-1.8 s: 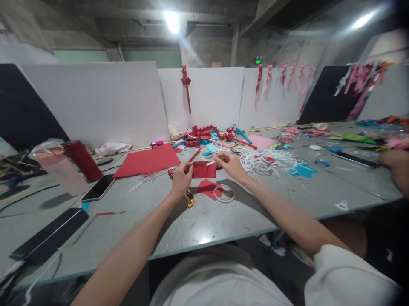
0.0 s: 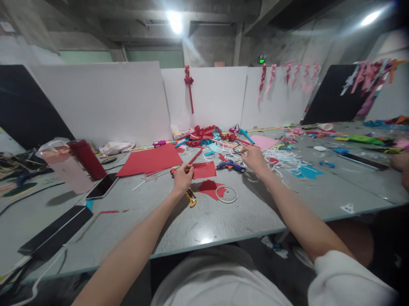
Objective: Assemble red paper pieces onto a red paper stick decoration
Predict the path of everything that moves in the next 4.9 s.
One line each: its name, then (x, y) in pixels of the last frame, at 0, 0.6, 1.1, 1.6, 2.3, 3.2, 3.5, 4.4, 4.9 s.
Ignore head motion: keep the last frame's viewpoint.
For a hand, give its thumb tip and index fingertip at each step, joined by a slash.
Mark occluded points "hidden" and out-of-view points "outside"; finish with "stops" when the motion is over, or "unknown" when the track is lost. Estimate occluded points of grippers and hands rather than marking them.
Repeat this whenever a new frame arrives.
left hand: (194, 167)/(194, 169) (200, 170)/(199, 172) (208, 176)/(206, 165) (205, 172)/(201, 172) (205, 171)/(200, 166) (206, 173)/(205, 170) stops
right hand: (242, 154)/(239, 152) (208, 182)/(204, 160) (209, 178)/(204, 163) (208, 177)/(206, 162) (210, 171)/(209, 161) stops

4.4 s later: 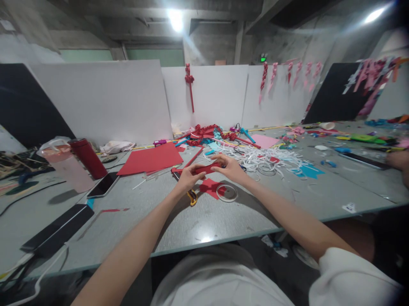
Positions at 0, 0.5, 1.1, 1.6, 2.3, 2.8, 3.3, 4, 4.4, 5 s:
red paper strip: (205, 169) (205, 170) (206, 171) (206, 175) (208, 178) (207, 177) (207, 176) (206, 176) (207, 177) (205, 174)
left hand: (207, 172)/(205, 168) (208, 173)/(206, 169) (209, 175)/(207, 174) (205, 178)/(206, 179) (208, 181)/(204, 187) (204, 180)/(205, 184) unknown
right hand: (212, 169)/(210, 159) (212, 168)/(210, 160) (212, 168)/(210, 162) (211, 174)/(211, 177) (211, 177)/(211, 179) (212, 178)/(213, 179) (216, 178)/(213, 179) (216, 179)/(212, 179) (210, 179)/(212, 180) (208, 176)/(211, 177)

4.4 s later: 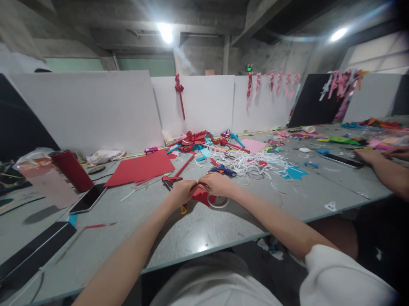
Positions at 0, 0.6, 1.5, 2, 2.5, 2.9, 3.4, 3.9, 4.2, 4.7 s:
red paper strip: (198, 184) (196, 181) (197, 181) (198, 174) (190, 171) (191, 173) (197, 171) stops
thin white tape roll: (218, 200) (218, 200) (218, 200) (218, 200) (218, 200) (209, 194) (201, 173) (201, 177) (202, 177) (196, 186)
left hand: (197, 186)/(196, 191) (187, 184)/(193, 186) (189, 184)/(194, 187) (190, 175)/(190, 183) (183, 171)/(184, 180) (184, 173)/(184, 167) (191, 180)/(197, 175) (193, 179)/(198, 175) (196, 180)/(198, 177) (192, 179)/(195, 178)
right hand: (201, 186)/(203, 187) (199, 183)/(202, 184) (202, 183)/(203, 186) (203, 177)/(202, 180) (207, 181)/(209, 179) (210, 190)/(214, 191) (209, 174)/(212, 183) (209, 173)/(213, 181) (210, 173)/(213, 182) (202, 176)/(201, 172)

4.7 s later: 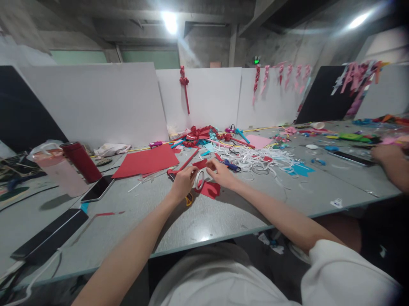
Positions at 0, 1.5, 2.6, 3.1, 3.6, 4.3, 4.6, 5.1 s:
thin white tape roll: (201, 179) (202, 169) (213, 178) (212, 177) (212, 177) hidden hidden hidden
left hand: (197, 172)/(200, 171) (199, 175)/(200, 161) (199, 171)/(202, 172) (199, 172)/(202, 172) (199, 173)/(203, 171) (200, 172)/(202, 174) (199, 171)/(200, 174) (194, 167)/(196, 169)
right hand: (207, 170)/(206, 166) (205, 165)/(204, 168) (202, 170)/(203, 175) (203, 170)/(202, 174) (204, 170)/(203, 174) (203, 171)/(202, 174) (205, 170)/(206, 164) (210, 167)/(208, 160)

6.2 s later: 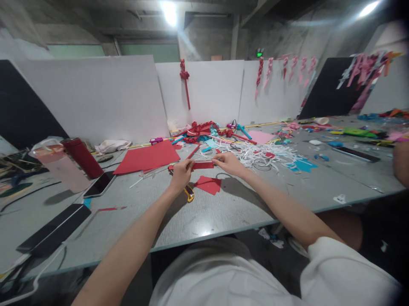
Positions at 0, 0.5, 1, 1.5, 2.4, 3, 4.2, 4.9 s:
red paper strip: (203, 166) (204, 169) (202, 174) (202, 171) (202, 173) (202, 173) (202, 180) (195, 173)
left hand: (194, 163)/(196, 165) (196, 164)/(195, 172) (203, 173)/(203, 177) (196, 170)/(197, 174) (200, 170)/(203, 172) (202, 171)/(204, 173) (209, 178)/(209, 181) (196, 166)/(196, 165)
right hand: (212, 161)/(212, 164) (213, 163)/(211, 164) (207, 171)/(205, 172) (211, 166)/(210, 167) (206, 170)/(205, 169) (206, 171)/(204, 170) (212, 164)/(210, 165) (205, 178)/(202, 173)

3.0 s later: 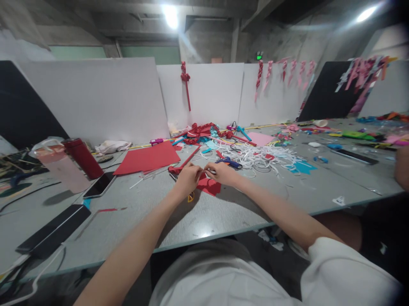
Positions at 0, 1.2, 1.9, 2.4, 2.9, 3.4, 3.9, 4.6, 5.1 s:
left hand: (202, 173)/(204, 174) (209, 179)/(209, 183) (197, 167)/(197, 166) (203, 169)/(203, 169) (202, 169)/(201, 174) (199, 166)/(199, 169) (203, 169)/(204, 172) (202, 170)/(203, 173) (199, 169)/(201, 171)
right hand: (206, 173)/(204, 172) (213, 165)/(210, 166) (205, 179)/(203, 175) (206, 167)/(207, 171) (209, 163)/(211, 169) (213, 159)/(214, 166) (205, 168)/(203, 169) (207, 167)/(203, 165) (204, 170)/(201, 170)

